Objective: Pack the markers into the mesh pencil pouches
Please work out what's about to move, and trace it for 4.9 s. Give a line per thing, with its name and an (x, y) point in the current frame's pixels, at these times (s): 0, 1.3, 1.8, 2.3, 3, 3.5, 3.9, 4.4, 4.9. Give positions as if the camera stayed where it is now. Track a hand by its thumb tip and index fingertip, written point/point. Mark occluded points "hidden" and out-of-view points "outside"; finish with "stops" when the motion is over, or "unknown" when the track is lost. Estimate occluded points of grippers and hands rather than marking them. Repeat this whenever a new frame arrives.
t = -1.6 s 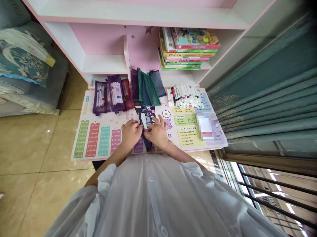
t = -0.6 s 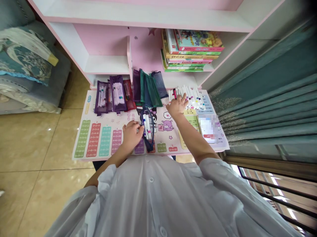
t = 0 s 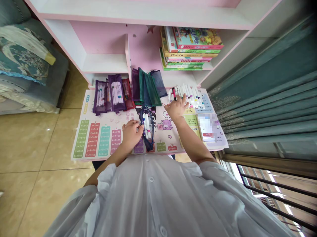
white marker: (170, 96) (146, 122) hidden hidden hidden hidden hidden hidden hidden
white marker: hidden (172, 97) (172, 97) (169, 97) (162, 107) (147, 122) (146, 123) hidden hidden
right hand: (168, 106)/(169, 106) (146, 131)/(147, 133) (165, 108)/(167, 107) (170, 105)/(172, 105) (164, 119)/(164, 122) (150, 133)/(151, 135) (147, 132)/(150, 134) (160, 114)/(159, 116) (175, 101)/(175, 101)

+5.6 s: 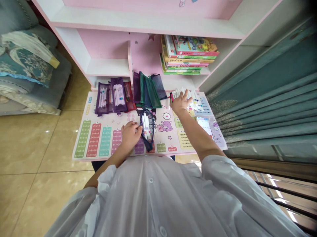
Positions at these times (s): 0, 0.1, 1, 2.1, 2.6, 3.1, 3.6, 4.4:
navy mesh pencil pouch: (148, 130) (147, 129) (147, 131) (139, 131) (141, 129) (144, 126) stops
pink marker with black end: (172, 97) (172, 98) (148, 124) (143, 132) (147, 131) (146, 130) hidden hidden
left hand: (140, 127)/(141, 132) (140, 127)/(141, 132) (140, 127)/(141, 131) (135, 124)/(135, 127) (130, 121)/(130, 122) (126, 130)/(126, 130) stops
right hand: (172, 103)/(174, 103) (171, 103)/(173, 104) (149, 132)/(150, 135) (155, 122)/(153, 123) (161, 123)/(159, 124) (162, 123)/(161, 121) (128, 131)/(131, 130) (132, 128)/(132, 130)

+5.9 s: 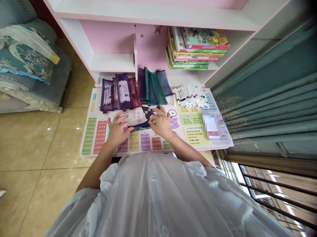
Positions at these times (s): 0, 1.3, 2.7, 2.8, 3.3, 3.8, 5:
navy mesh pencil pouch: (146, 125) (147, 124) (149, 124) (149, 124) (150, 123) (151, 123) (158, 132)
left hand: (132, 127)/(131, 129) (131, 127)/(130, 129) (130, 127)/(129, 128) (131, 127)/(129, 129) (130, 127)/(129, 129) (132, 127)/(130, 129) (158, 149)/(155, 152)
right hand: (151, 122)/(150, 125) (159, 120)/(158, 122) (169, 117)/(167, 119) (169, 117)/(167, 119) (172, 116)/(171, 117) (173, 115)/(172, 116) (161, 135)/(161, 138)

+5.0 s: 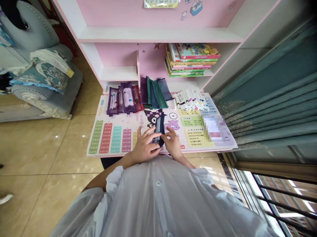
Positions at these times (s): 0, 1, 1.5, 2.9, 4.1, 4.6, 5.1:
navy mesh pencil pouch: (159, 130) (115, 107) (113, 100) (116, 98) stops
green mesh pencil pouch: (158, 94) (158, 94) (158, 94) (158, 94) (159, 91) (153, 118) (147, 126)
left hand: (159, 147)/(157, 150) (108, 107)/(112, 113) (108, 99)/(108, 104) (146, 103)/(145, 100) (160, 100)/(161, 101) (138, 116)/(139, 116) (130, 127)/(127, 130)
right hand: (162, 135)/(163, 138) (120, 104)/(118, 108) (117, 98)/(117, 98) (159, 118)/(157, 117) (170, 122)/(168, 120) (171, 120)/(172, 117) (168, 126)/(168, 125)

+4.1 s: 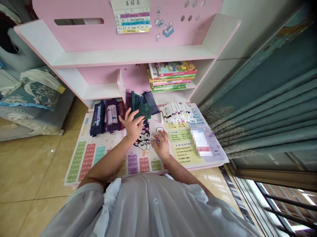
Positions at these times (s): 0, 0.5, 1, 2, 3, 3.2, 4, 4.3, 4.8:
green mesh pencil pouch: (142, 109) (137, 136) (133, 145) (131, 143) (130, 144) (130, 144) (131, 143) stops
left hand: (142, 119)/(144, 119) (117, 140)/(119, 139) (113, 148)/(110, 152) (142, 142)/(140, 144) (147, 141)/(148, 146) (147, 142)/(147, 146) (143, 142)/(142, 146) (138, 141)/(137, 145) (136, 142)/(136, 146)
right hand: (156, 139)/(154, 137) (157, 138)/(157, 134) (153, 144)/(153, 143) (152, 143)/(152, 141) (152, 145)/(151, 143) (151, 145)/(151, 144) (152, 145)/(152, 143) stops

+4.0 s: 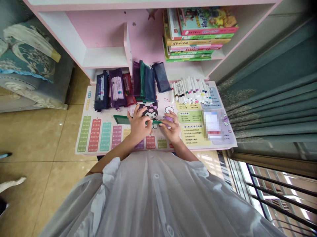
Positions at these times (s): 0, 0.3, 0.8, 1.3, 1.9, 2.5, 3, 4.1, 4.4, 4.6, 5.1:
green mesh pencil pouch: (137, 120) (140, 120) (139, 121) (142, 122) (143, 122) (145, 122) (146, 122) (150, 122) stops
left hand: (150, 120)/(149, 125) (145, 119)/(144, 123) (143, 120)/(143, 124) (139, 120)/(139, 124) (135, 119)/(135, 124) (132, 119)/(132, 123) (130, 119)/(130, 123) (125, 120)/(125, 123) (124, 120)/(124, 123) (124, 120)/(123, 124) (127, 119)/(126, 117)
right hand: (160, 124)/(159, 122) (163, 123)/(162, 122) (162, 124)/(161, 123) (163, 123)/(162, 122) (164, 123)/(163, 122) (166, 122)/(165, 122) (167, 122)/(167, 120) (172, 120)/(172, 119) stops

